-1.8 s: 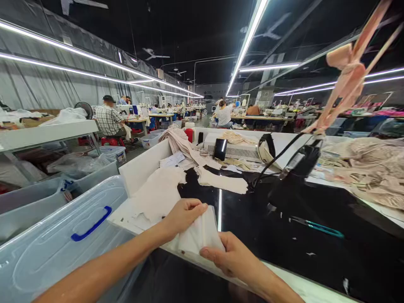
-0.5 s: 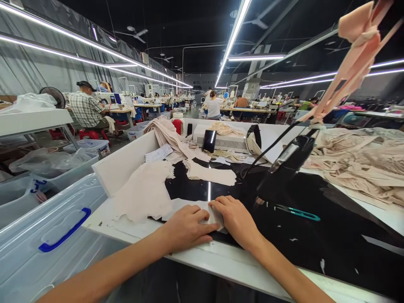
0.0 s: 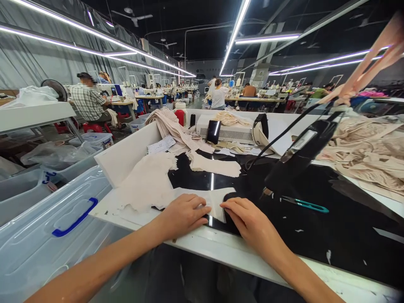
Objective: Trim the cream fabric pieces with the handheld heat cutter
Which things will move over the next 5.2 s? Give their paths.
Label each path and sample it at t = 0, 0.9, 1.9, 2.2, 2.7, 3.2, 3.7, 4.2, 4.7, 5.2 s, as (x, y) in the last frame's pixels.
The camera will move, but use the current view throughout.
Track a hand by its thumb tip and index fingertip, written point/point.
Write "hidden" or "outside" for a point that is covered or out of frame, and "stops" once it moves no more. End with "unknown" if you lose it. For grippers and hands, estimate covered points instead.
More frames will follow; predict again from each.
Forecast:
black handheld heat cutter: (298, 155) (298, 155) (309, 175) (300, 175) stops
left hand: (207, 220)/(209, 211) (220, 215)/(219, 222) (227, 221)/(227, 227) (228, 221)/(227, 227) (233, 220)/(229, 223) (229, 218)/(231, 224) (234, 223)/(231, 224) (233, 221)/(232, 224) (231, 225)/(229, 227) (228, 230)/(230, 227)

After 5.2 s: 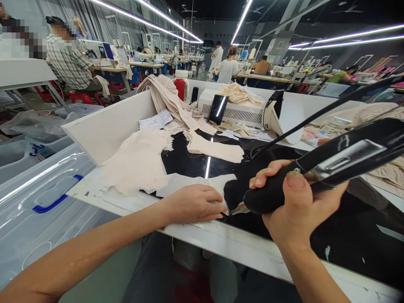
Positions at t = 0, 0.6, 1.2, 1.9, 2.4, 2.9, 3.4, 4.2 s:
thin cream fabric piece: (194, 181) (193, 181) (195, 181) (194, 181) (194, 181) (194, 181) (194, 181) (202, 198)
black handheld heat cutter: (327, 165) (329, 160) (328, 163) (328, 163) (325, 164) (323, 164) (323, 164) (336, 160)
left hand: (221, 216)/(224, 213) (221, 216)/(223, 212) (224, 216)/(224, 212) (224, 216)/(223, 212) (223, 215)/(223, 212) (221, 215)/(223, 212) (222, 216)/(223, 212) (210, 218)/(212, 219)
right hand: (275, 167)/(311, 164) (282, 161)/(317, 156) (277, 163)/(311, 161) (277, 162)/(308, 163) (277, 163)/(310, 162) (276, 161)/(308, 159) (275, 162)/(307, 160) (274, 159)/(310, 151)

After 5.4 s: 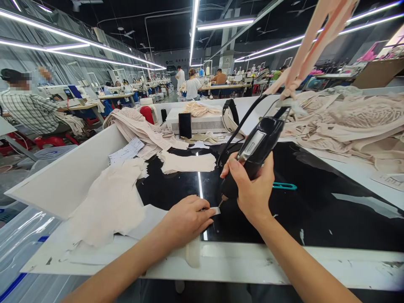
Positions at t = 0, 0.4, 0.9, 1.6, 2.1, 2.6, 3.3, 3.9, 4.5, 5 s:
thin cream fabric piece: (174, 223) (172, 223) (173, 223) (181, 228) (180, 227) (181, 227) (180, 226) (179, 227) (181, 212) (180, 210)
black handheld heat cutter: (252, 157) (260, 157) (258, 158) (262, 158) (246, 157) (253, 155) (250, 162) (256, 162) (264, 171) (263, 175)
left hand: (213, 219)/(215, 213) (213, 219)/(215, 214) (208, 220)/(210, 217) (203, 221)/(207, 219) (203, 222)/(208, 219) (203, 222)/(208, 220) (202, 221)/(208, 218) (200, 220)/(205, 216) (185, 215)/(194, 218) (185, 216)/(195, 220)
right hand: (225, 158)/(242, 156) (230, 161)/(245, 160) (227, 163)/(245, 163) (232, 159)/(250, 159) (219, 160)/(235, 159) (227, 158)/(243, 158) (224, 165)/(238, 163) (228, 164)/(245, 163) (228, 175)/(250, 175) (225, 178)/(247, 178)

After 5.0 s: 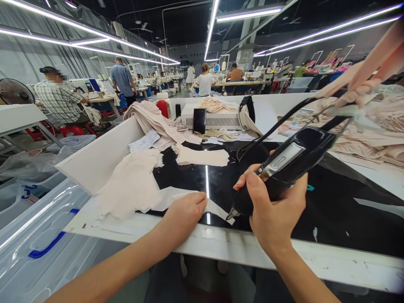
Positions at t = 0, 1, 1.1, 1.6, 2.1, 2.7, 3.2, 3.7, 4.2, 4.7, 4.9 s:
black handheld heat cutter: (283, 167) (277, 167) (286, 160) (278, 163) (277, 164) (277, 165) (277, 167) (279, 167) (268, 158) (262, 154) (259, 154)
left hand: (196, 205)/(204, 210) (219, 246)/(220, 214) (218, 246)/(221, 213) (217, 245)/(219, 214) (211, 226)/(209, 208) (207, 225)/(208, 210) (208, 232)/(207, 213) (211, 247)/(217, 219) (215, 249)/(220, 220) stops
right hand: (243, 169)/(265, 171) (242, 166)/(263, 170) (246, 161)/(268, 166) (241, 163)/(263, 168) (241, 164)/(262, 169) (239, 165)/(261, 169) (239, 167)/(261, 172) (239, 169)/(262, 172) (235, 161)/(255, 161) (232, 159)/(250, 158) (229, 159)/(246, 158)

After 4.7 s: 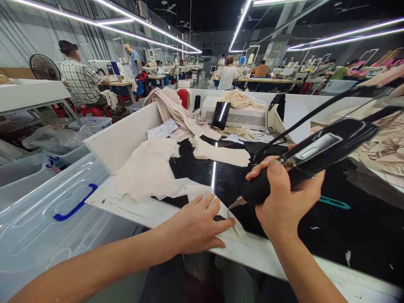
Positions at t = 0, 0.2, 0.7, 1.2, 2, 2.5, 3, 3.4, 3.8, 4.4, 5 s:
thin cream fabric piece: (201, 192) (200, 192) (201, 192) (201, 192) (200, 192) (199, 191) (205, 195) (210, 196) (209, 197) (203, 194) (200, 196)
black handheld heat cutter: (306, 158) (301, 158) (294, 155) (298, 161) (293, 153) (292, 156) (319, 155) (328, 172) (314, 171) (320, 171) (314, 167)
left hand: (224, 247)/(232, 220) (223, 248)/(232, 220) (224, 248)/(233, 220) (220, 240)/(223, 215) (221, 243)/(224, 216) (221, 239)/(223, 215) (190, 202)/(203, 205) (203, 209)/(204, 211) (204, 212)/(204, 214) (204, 209)/(209, 220) (219, 215)/(221, 224)
right hand: (265, 158)/(286, 160) (262, 159)/(280, 160) (256, 156)/(273, 159) (256, 160)/(277, 159) (253, 155)/(275, 152) (253, 157)/(273, 155) (274, 154)/(295, 157) (281, 168)/(301, 168) (273, 169)/(286, 169) (276, 168)/(289, 168) (270, 166)/(285, 167)

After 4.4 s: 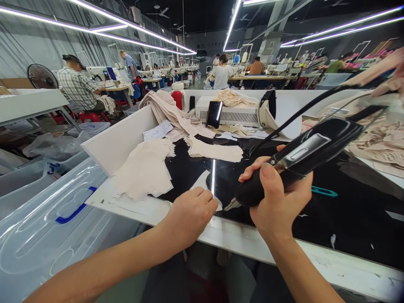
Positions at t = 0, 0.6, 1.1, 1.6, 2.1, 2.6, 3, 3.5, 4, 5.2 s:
thin cream fabric piece: (199, 191) (197, 193) (197, 193) (198, 193) (199, 193) (199, 194) (199, 194) (200, 206) (205, 210) (205, 208)
black handheld heat cutter: (297, 160) (292, 157) (296, 155) (296, 156) (288, 148) (279, 147) (277, 143) (279, 150) (283, 154) (283, 153)
left hand: (200, 205)/(206, 215) (215, 210)/(217, 219) (209, 209)/(218, 210) (208, 209)/(218, 210) (205, 209)/(219, 210) (207, 211)/(219, 211) (206, 212)/(220, 211) (206, 223)/(222, 216) (211, 215)/(213, 214) (208, 218)/(215, 212)
right hand: (258, 160)/(273, 159) (253, 159)/(270, 159) (253, 159)/(271, 155) (250, 160)/(274, 153) (249, 153)/(271, 145) (241, 154)/(262, 144) (241, 149)/(261, 144) (238, 155)/(259, 153) (242, 160)/(263, 159) (243, 158)/(265, 156)

